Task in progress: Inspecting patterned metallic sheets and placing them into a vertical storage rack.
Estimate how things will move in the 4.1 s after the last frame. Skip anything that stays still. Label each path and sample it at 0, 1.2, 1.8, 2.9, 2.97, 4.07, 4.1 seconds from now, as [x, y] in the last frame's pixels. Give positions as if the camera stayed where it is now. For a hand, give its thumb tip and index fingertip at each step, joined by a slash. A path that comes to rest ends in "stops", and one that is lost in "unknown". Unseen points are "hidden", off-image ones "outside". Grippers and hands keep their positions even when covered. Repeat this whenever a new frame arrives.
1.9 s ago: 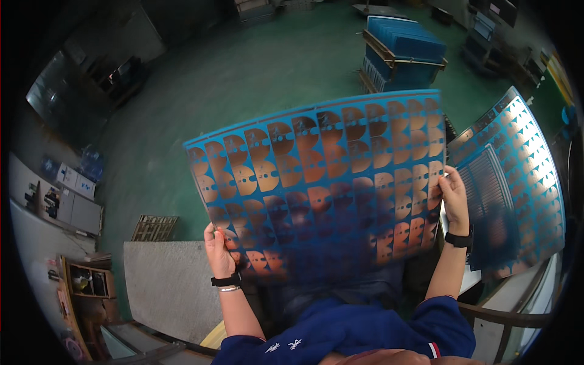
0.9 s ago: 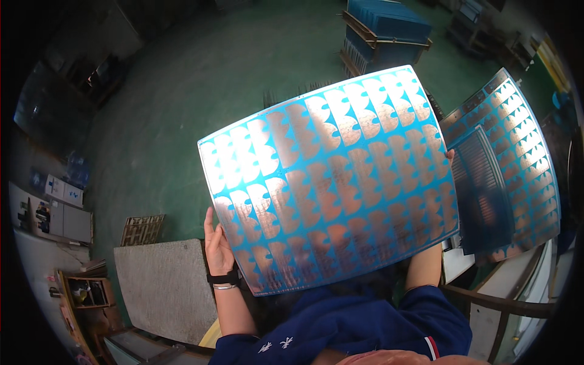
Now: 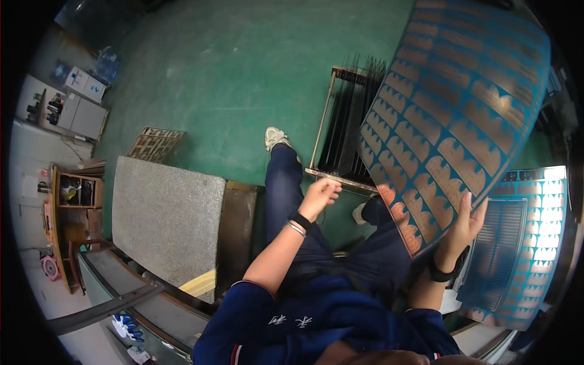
blue patterned metallic sheet: [452, 123] [363, 107] hidden hidden hidden hidden hidden
blue patterned metallic sheet: hidden hidden [349, 92] [395, 145] [392, 151] [390, 196] [390, 192]
left hand: [335, 184]/[340, 186] [341, 160]/[342, 144] [319, 138]/[313, 145] [274, 184]/[274, 182] [265, 184]/[265, 180] [262, 187]/[257, 172] [261, 186]/[257, 171]
right hand: [467, 194]/[472, 180] [365, 128]/[369, 109] [389, 198]/[393, 183] [468, 218]/[467, 201] [483, 223]/[482, 206] [495, 205]/[493, 194] [493, 206]/[492, 195]

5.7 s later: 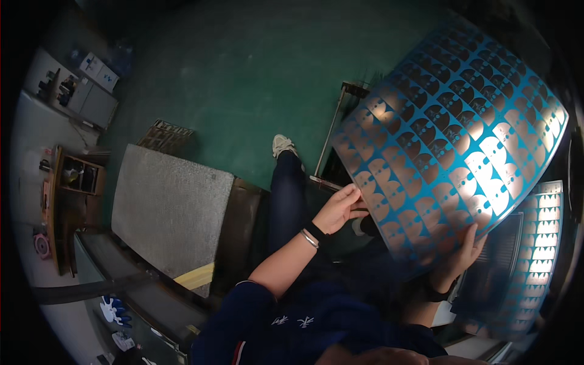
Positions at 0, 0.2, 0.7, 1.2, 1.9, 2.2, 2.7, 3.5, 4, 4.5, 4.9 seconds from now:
blue patterned metallic sheet: [443, 146] [445, 137] [378, 129] [367, 120] hidden hidden hidden hidden hidden hidden hidden
blue patterned metallic sheet: hidden hidden hidden hidden [324, 103] [336, 150] [384, 131] [382, 165] [388, 201] [401, 189] [402, 185]
left hand: [352, 189]/[358, 188] [332, 191]/[337, 188] [326, 170]/[329, 165] [343, 170]/[340, 157] [248, 143]/[253, 137] [208, 160]/[228, 149] [279, 175]/[286, 170] [239, 172]/[240, 170] [271, 178]/[270, 165] [266, 179]/[271, 168] [263, 176]/[267, 168]
right hand: [468, 226]/[471, 211] [466, 196]/[469, 186] [387, 145]/[395, 132] [373, 126]/[381, 111] [382, 186]/[384, 174] [415, 189]/[404, 183] [433, 203]/[433, 192] [479, 214]/[481, 205] [486, 221]/[486, 212] [484, 228]/[485, 217] [481, 227]/[482, 214]

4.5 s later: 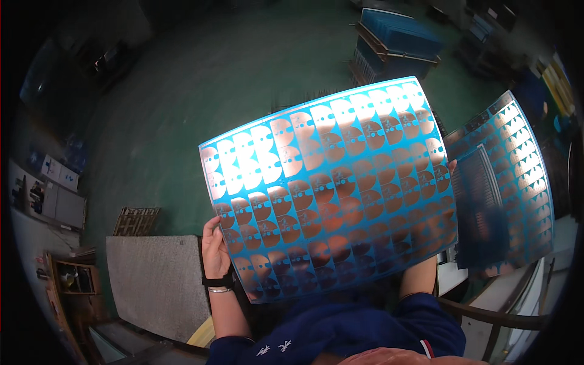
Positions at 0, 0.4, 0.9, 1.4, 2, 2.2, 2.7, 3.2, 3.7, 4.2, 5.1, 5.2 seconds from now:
blue patterned metallic sheet: [333, 190] [333, 186] [342, 134] [310, 130] [297, 145] [293, 144] [291, 146] hidden hidden hidden hidden hidden
blue patterned metallic sheet: hidden hidden hidden hidden hidden hidden hidden [285, 152] [332, 126] [288, 143] [303, 192] [299, 178]
left hand: [217, 230]/[218, 219] [216, 228]/[217, 220] [281, 207]/[280, 203] [272, 221]/[276, 218] [287, 194]/[278, 190] [281, 198]/[273, 193] [278, 199]/[280, 189] [280, 199]/[283, 193] [254, 201]/[252, 193] [263, 222]/[262, 208] [195, 240]/[196, 236] [193, 241]/[193, 237]
right hand: [444, 182]/[439, 172] [440, 183]/[434, 171] [384, 208]/[388, 192] [335, 169]/[338, 157] [312, 169]/[316, 154] [306, 168]/[310, 151] [296, 160]/[296, 144] [286, 177]/[290, 171] [411, 139]/[402, 140] [380, 192]/[368, 181] [436, 181]/[433, 170] [439, 176]/[440, 164]

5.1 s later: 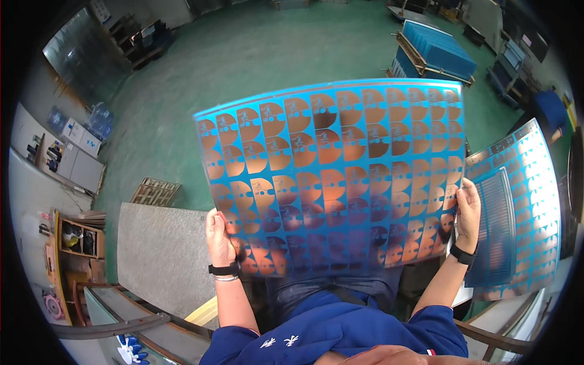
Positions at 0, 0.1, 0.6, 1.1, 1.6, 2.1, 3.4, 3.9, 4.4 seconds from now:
blue patterned metallic sheet: [336, 182] [335, 169] [358, 196] [366, 191] [368, 193] [390, 129] [328, 142] hidden hidden
blue patterned metallic sheet: hidden hidden hidden hidden hidden hidden hidden [317, 134] [361, 119]
left hand: [220, 216]/[221, 211] [218, 216]/[218, 212] [240, 213]/[241, 200] [240, 217]/[244, 206] [257, 215]/[261, 208] [327, 206]/[336, 203] [276, 216]/[280, 213] [281, 213]/[285, 208] [309, 210]/[316, 202]
right hand: [458, 192]/[457, 182] [462, 188]/[463, 177] [468, 186]/[463, 170] [464, 191]/[457, 175] [463, 192]/[452, 176] [436, 184]/[435, 172] [318, 160]/[322, 144] [319, 166]/[321, 161] [438, 176]/[432, 164]

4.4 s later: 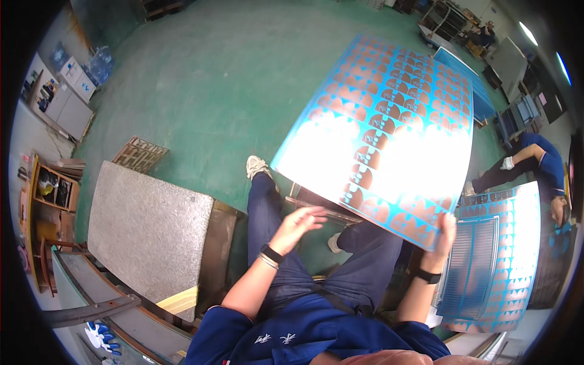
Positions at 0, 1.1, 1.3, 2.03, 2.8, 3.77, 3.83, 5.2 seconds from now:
blue patterned metallic sheet: [388, 137] [350, 190] [348, 205] [360, 219] [349, 197] [361, 179] [359, 178] [359, 190]
left hand: [313, 217]/[321, 209] [217, 215]/[221, 217] [206, 211]/[209, 209] [241, 210]/[245, 192] [235, 213]/[237, 196] [227, 216]/[230, 210] [226, 213]/[229, 211] [267, 211]/[270, 190]
right hand: [448, 214]/[443, 200] [464, 240]/[460, 227] [454, 228]/[455, 216] [454, 225]/[449, 210] [456, 247]/[449, 230] [445, 247]/[447, 228] [445, 247]/[447, 229] [447, 237]/[438, 225]

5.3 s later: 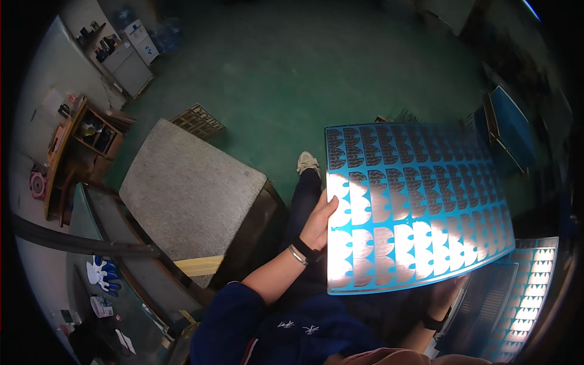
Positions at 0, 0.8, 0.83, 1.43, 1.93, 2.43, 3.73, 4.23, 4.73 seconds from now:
blue patterned metallic sheet: [420, 205] [414, 156] [410, 157] [393, 153] hidden hidden hidden hidden hidden
blue patterned metallic sheet: hidden hidden hidden hidden [376, 158] [412, 149] [392, 194] [374, 210] [365, 237]
left hand: [338, 198]/[343, 185] [316, 216]/[321, 214] [317, 216]/[322, 213] [316, 213]/[321, 211] [314, 213]/[320, 212] [319, 210]/[325, 209] [282, 202]/[285, 191] [262, 193]/[265, 187] [268, 190]/[268, 186]
right hand: [466, 275]/[456, 256] [420, 182]/[423, 182] [415, 179]/[418, 177] [401, 152]/[405, 148] [356, 177]/[362, 179] [451, 182]/[446, 178] [477, 270]/[479, 254] [472, 250]/[468, 240] [491, 254]/[492, 245]

